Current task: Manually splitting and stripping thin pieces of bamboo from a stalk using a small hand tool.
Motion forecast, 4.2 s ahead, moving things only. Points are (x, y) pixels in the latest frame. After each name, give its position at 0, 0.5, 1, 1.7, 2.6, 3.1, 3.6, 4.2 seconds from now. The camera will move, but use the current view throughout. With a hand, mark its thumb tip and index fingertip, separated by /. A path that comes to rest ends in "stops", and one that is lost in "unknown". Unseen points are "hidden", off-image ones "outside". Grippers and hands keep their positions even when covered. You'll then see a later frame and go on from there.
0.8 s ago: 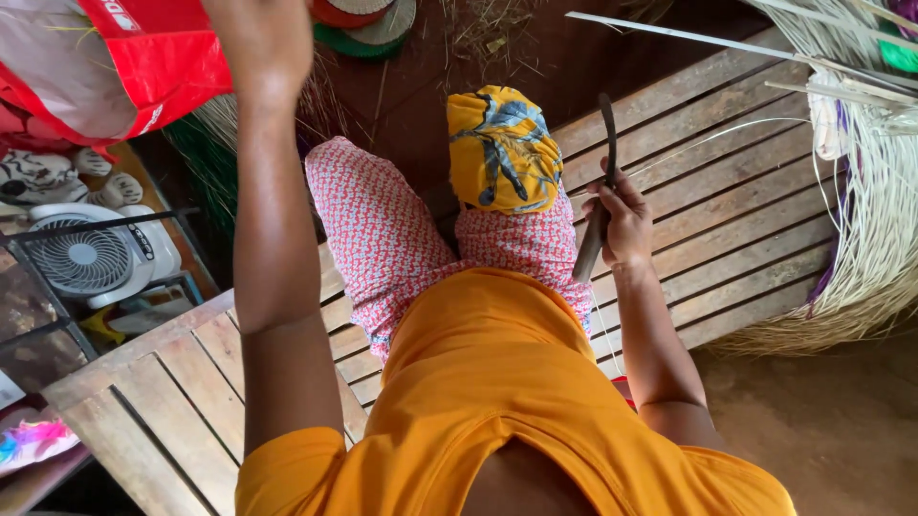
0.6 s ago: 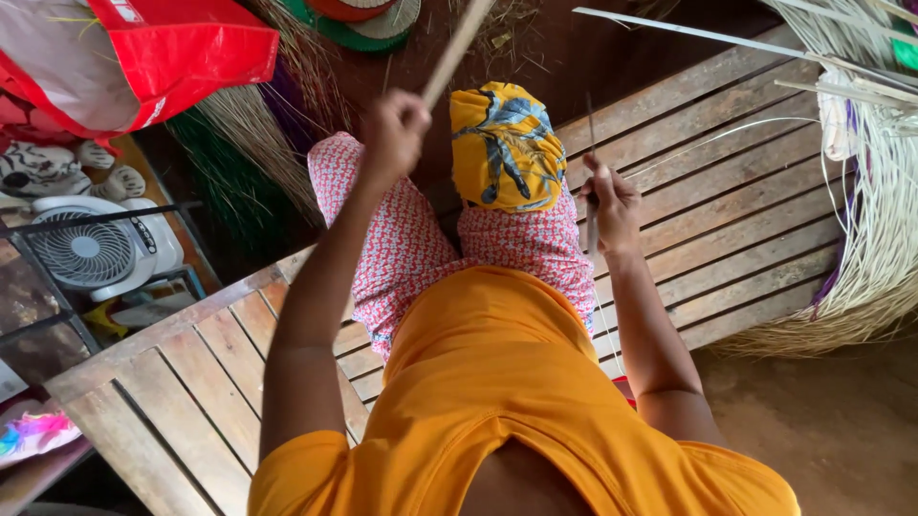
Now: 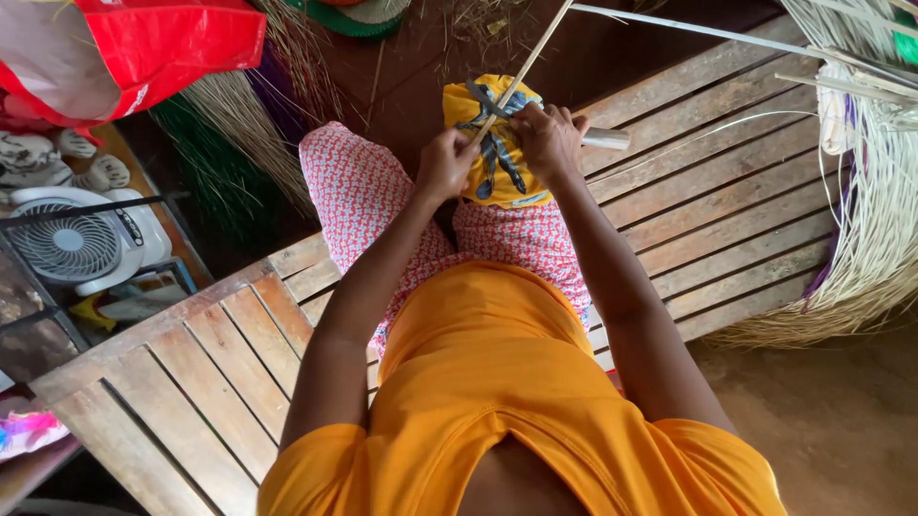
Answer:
thin bamboo strip: (524, 69) (493, 99) (516, 72) (495, 110) (502, 108) (481, 141) (520, 76) (496, 121)
left hand: (476, 148)/(470, 150) (431, 198)/(434, 202) (473, 141)/(468, 134) (449, 196)/(450, 197) (460, 188)/(459, 183) (423, 250)/(421, 249) (487, 150)/(480, 139) (439, 217)/(447, 202)

